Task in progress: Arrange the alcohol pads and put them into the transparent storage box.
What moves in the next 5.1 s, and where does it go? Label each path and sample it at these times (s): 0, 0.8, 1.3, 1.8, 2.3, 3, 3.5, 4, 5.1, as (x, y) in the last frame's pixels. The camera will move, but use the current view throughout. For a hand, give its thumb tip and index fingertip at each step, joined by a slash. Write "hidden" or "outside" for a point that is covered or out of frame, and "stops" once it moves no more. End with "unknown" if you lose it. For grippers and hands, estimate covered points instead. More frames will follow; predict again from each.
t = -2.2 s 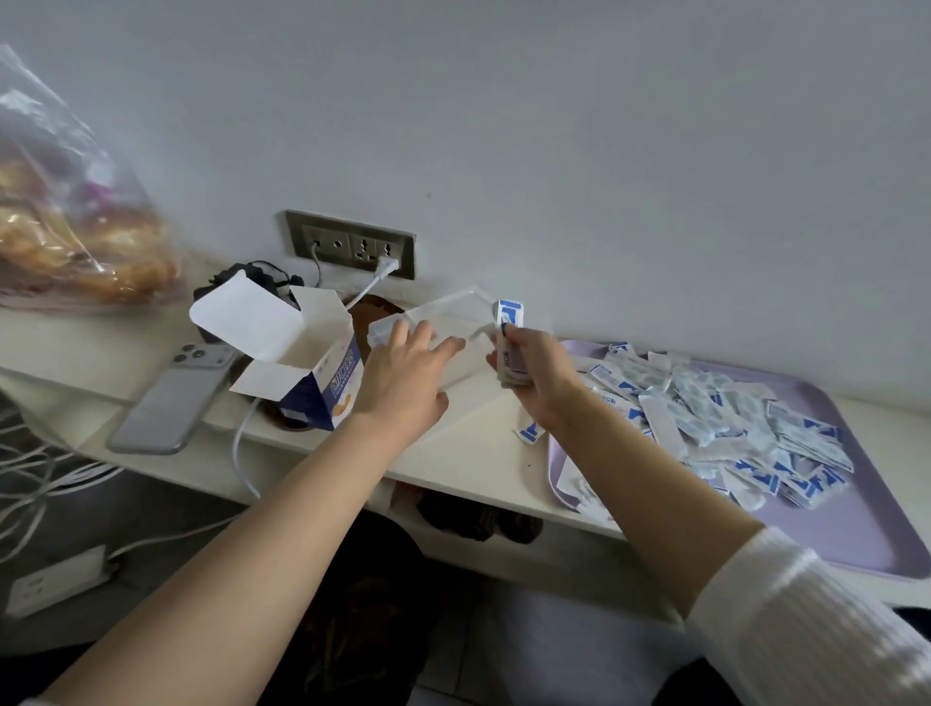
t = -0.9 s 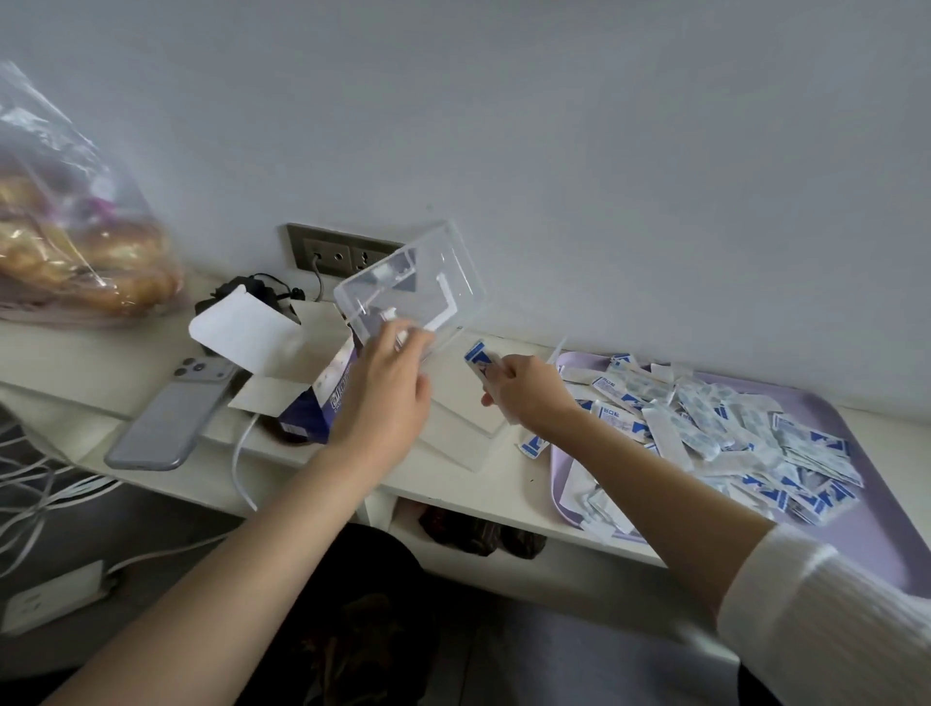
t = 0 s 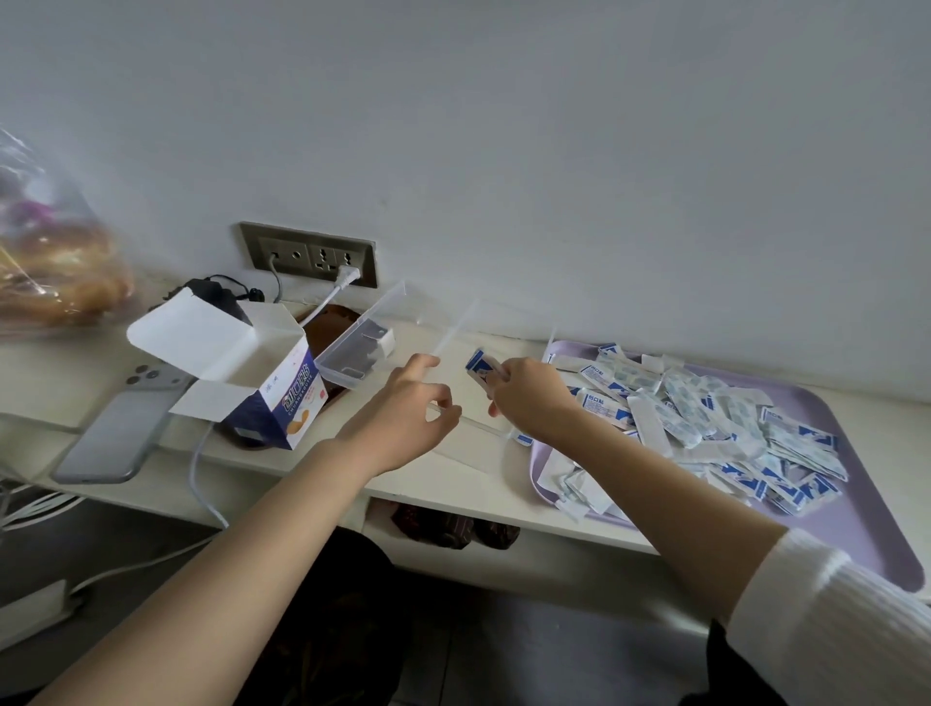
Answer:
transparent storage box with hinged lid: (458, 376) (435, 382) (428, 393) (426, 394) (428, 396) (420, 393) (421, 390) (400, 382) (418, 400)
blue and white cardboard box: (268, 387) (268, 387) (268, 387) (268, 387) (268, 387) (207, 396) (227, 403) (240, 332) (218, 315)
stack of blue and white pads: (489, 376) (461, 394) (425, 391) (401, 445) (402, 451) (346, 438) stops
left hand: (458, 404)/(452, 414) (380, 403)/(384, 418) (361, 416)/(363, 383) (382, 415)/(369, 382) (390, 418)/(368, 371) (231, 403)/(156, 359) (217, 377)/(187, 363) (220, 330)/(212, 302) (342, 384)/(338, 352)
right hand: (500, 379)/(496, 394) (453, 373)/(448, 402) (423, 386)/(425, 402) (399, 427)/(398, 438) (401, 422)/(403, 434) (343, 402)/(327, 375) (341, 404)/(326, 363) (291, 391)/(296, 360) (431, 418)/(439, 411)

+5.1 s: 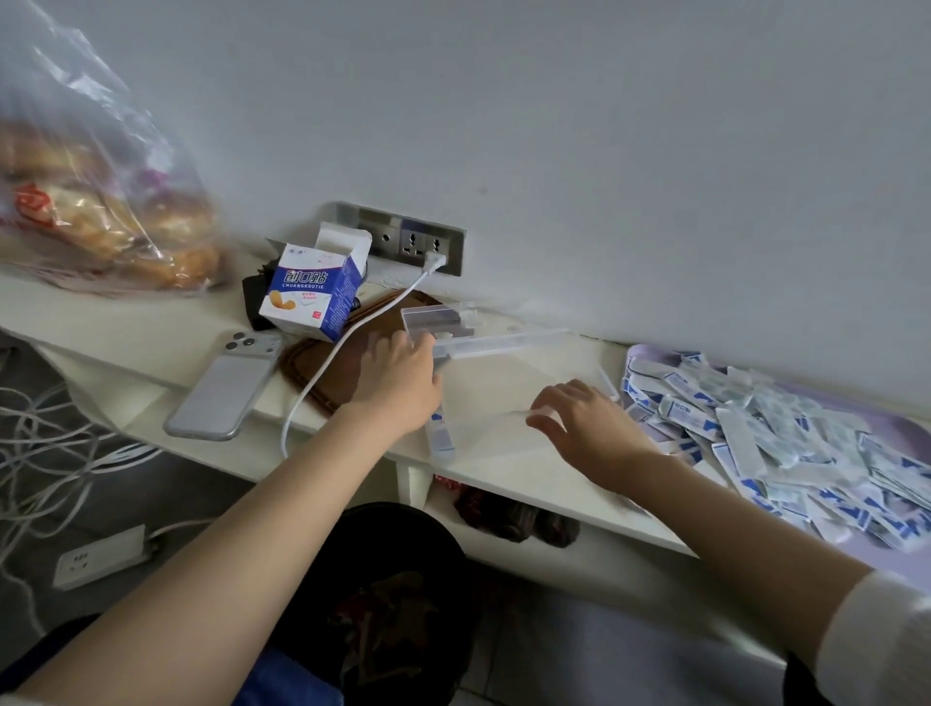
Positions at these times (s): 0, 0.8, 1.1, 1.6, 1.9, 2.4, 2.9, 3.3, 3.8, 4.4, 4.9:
stack of blue and white pads: hidden hidden hidden (674, 384) (653, 421) (646, 441) (591, 403) (561, 370) (614, 376) (666, 452) (711, 449)
single blue and white pad: hidden hidden hidden hidden hidden hidden (600, 428) (596, 431) (645, 351) hidden hidden
left hand: (437, 367)/(432, 335) (586, 456)/(605, 452) (650, 478)/(639, 465) (668, 412)/(655, 437) (652, 415)/(662, 439) (624, 440)/(645, 421) (573, 410)/(571, 408) (540, 373)/(533, 375) (591, 376)/(588, 380) (641, 462)/(653, 449) (685, 451)/(710, 455)
right hand: (524, 409)/(528, 403) (677, 440)/(695, 412) (712, 414)/(702, 425) (698, 384)/(687, 391) (679, 470)/(662, 456) (670, 447)/(652, 430) (622, 402)/(610, 384) (586, 419)/(596, 400) (666, 377)/(654, 365) (686, 438)/(679, 432) (710, 459)/(725, 440)

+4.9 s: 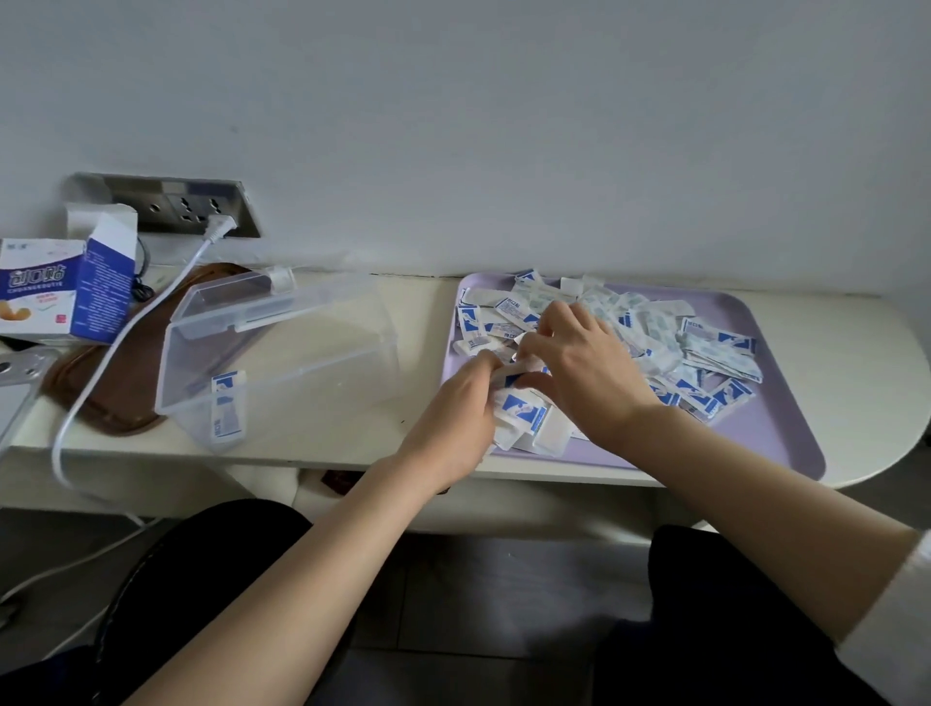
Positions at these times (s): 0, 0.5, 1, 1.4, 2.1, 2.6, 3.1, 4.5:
stack of blue and white pads: (512, 373) (508, 384) (516, 367) (517, 377) (520, 361) (517, 368) (509, 384) (463, 366)
left hand: (486, 380)/(505, 380) (497, 389)/(505, 371) (510, 370)/(509, 350) (496, 377)/(501, 366) (513, 370)/(505, 323) (503, 362)/(495, 350) (474, 403)/(486, 379) (426, 362)/(450, 372)
right hand: (515, 383)/(529, 359) (529, 374)/(529, 373) (537, 364)/(528, 347) (528, 368)/(524, 358) (569, 358)/(540, 353) (538, 375)/(525, 359) (542, 405)/(506, 350) (483, 382)/(482, 381)

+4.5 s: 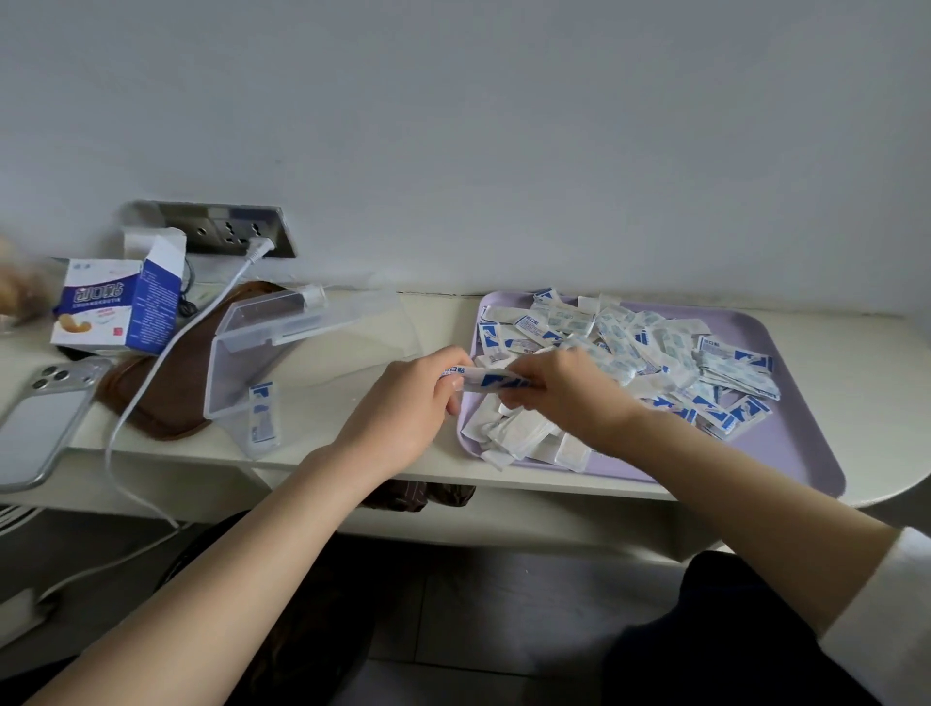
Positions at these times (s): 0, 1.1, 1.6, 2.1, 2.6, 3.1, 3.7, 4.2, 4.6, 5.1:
stack of blue and white pads: (487, 378) (289, 351) (283, 395) (269, 393) (257, 394) (272, 390) (332, 401) (259, 392) (267, 408) (264, 408)
left hand: (453, 374)/(475, 384) (230, 395)/(226, 367) (230, 392)/(221, 360) (235, 398)/(225, 367) (236, 398)/(224, 365) (235, 398)/(223, 363) (239, 399)/(224, 369) (236, 399)/(222, 371) (233, 399)/(223, 360) (243, 400)/(225, 364)
right hand: (506, 394)/(504, 394) (295, 340)/(308, 359) (281, 391)/(294, 387) (268, 386)/(280, 380) (267, 384)/(267, 381) (268, 384)/(278, 382) (305, 388)/(293, 364) (253, 399)/(264, 398) (259, 391)/(272, 393) (281, 352)/(275, 364)

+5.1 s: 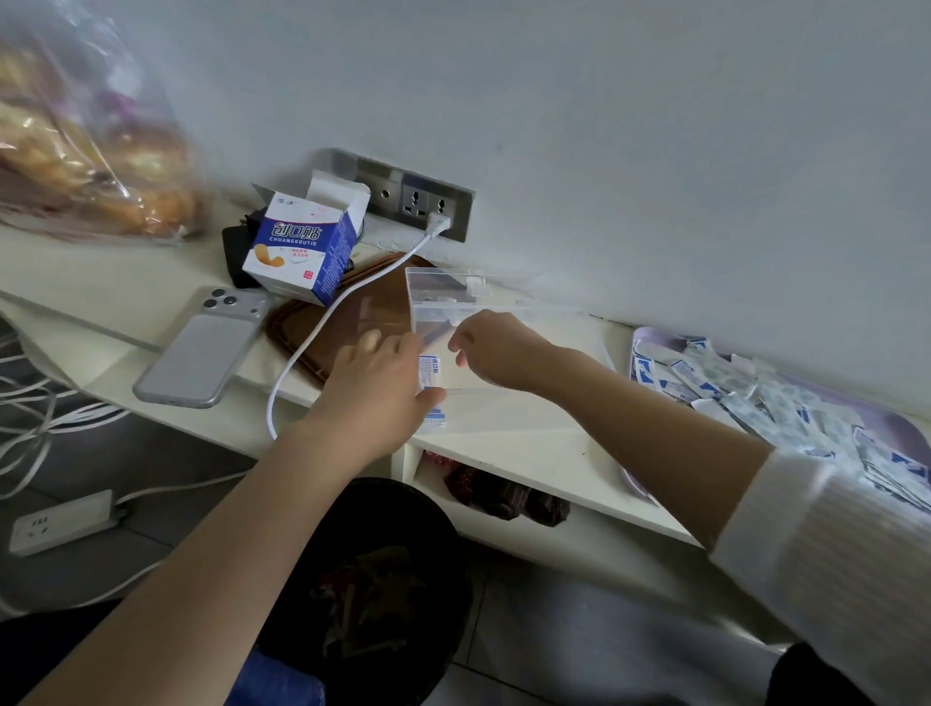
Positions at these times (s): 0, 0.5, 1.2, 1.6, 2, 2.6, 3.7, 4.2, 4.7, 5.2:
stack of blue and white pads: hidden hidden (703, 468) (700, 464) (693, 402) (743, 413) (740, 410) (714, 441) (698, 447) (699, 445)
left hand: (444, 380)/(422, 337) (557, 429)/(552, 428) (706, 488)/(663, 431) (690, 472)/(659, 438) (684, 418)/(659, 424) (735, 400)/(724, 433) (703, 417)/(687, 372) (693, 446)/(694, 428) (668, 458)/(675, 438) (681, 451)/(672, 444)
right hand: (473, 339)/(453, 347) (664, 383)/(649, 355) (739, 458)/(762, 405) (754, 447)/(744, 424) (783, 442)/(802, 458) (777, 421)/(768, 441) (807, 413)/(788, 424) (728, 460)/(721, 413) (734, 478)/(701, 435) (730, 451)/(710, 443)

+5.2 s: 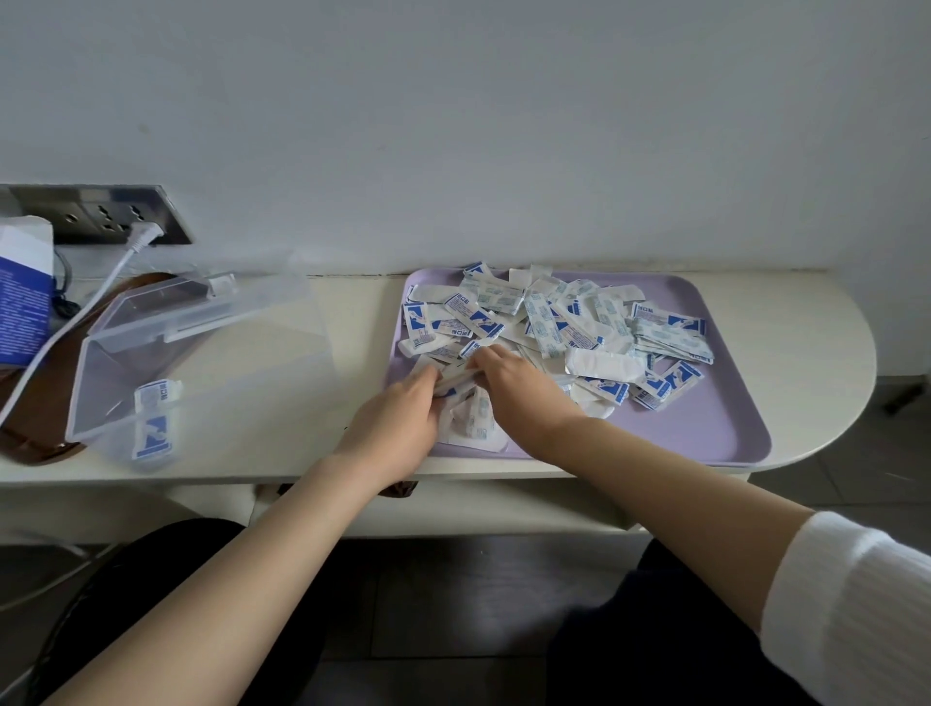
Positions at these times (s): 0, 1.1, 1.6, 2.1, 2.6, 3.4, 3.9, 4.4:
stack of blue and white pads: (457, 378) (391, 375) (308, 418) (199, 406) (103, 365) (184, 407) (173, 416) (167, 418)
left hand: (438, 391)/(433, 387) (369, 381)/(372, 392) (294, 412)/(303, 426) (177, 394)/(174, 398) (87, 349)/(90, 332) (90, 400)/(82, 357) (99, 403)/(87, 352) (100, 399)/(91, 355)
right hand: (489, 374)/(473, 372) (419, 368)/(396, 338) (340, 413)/(337, 427) (253, 405)/(244, 394) (117, 356)/(149, 366) (187, 409)/(216, 392) (172, 395)/(201, 387) (167, 369)/(193, 376)

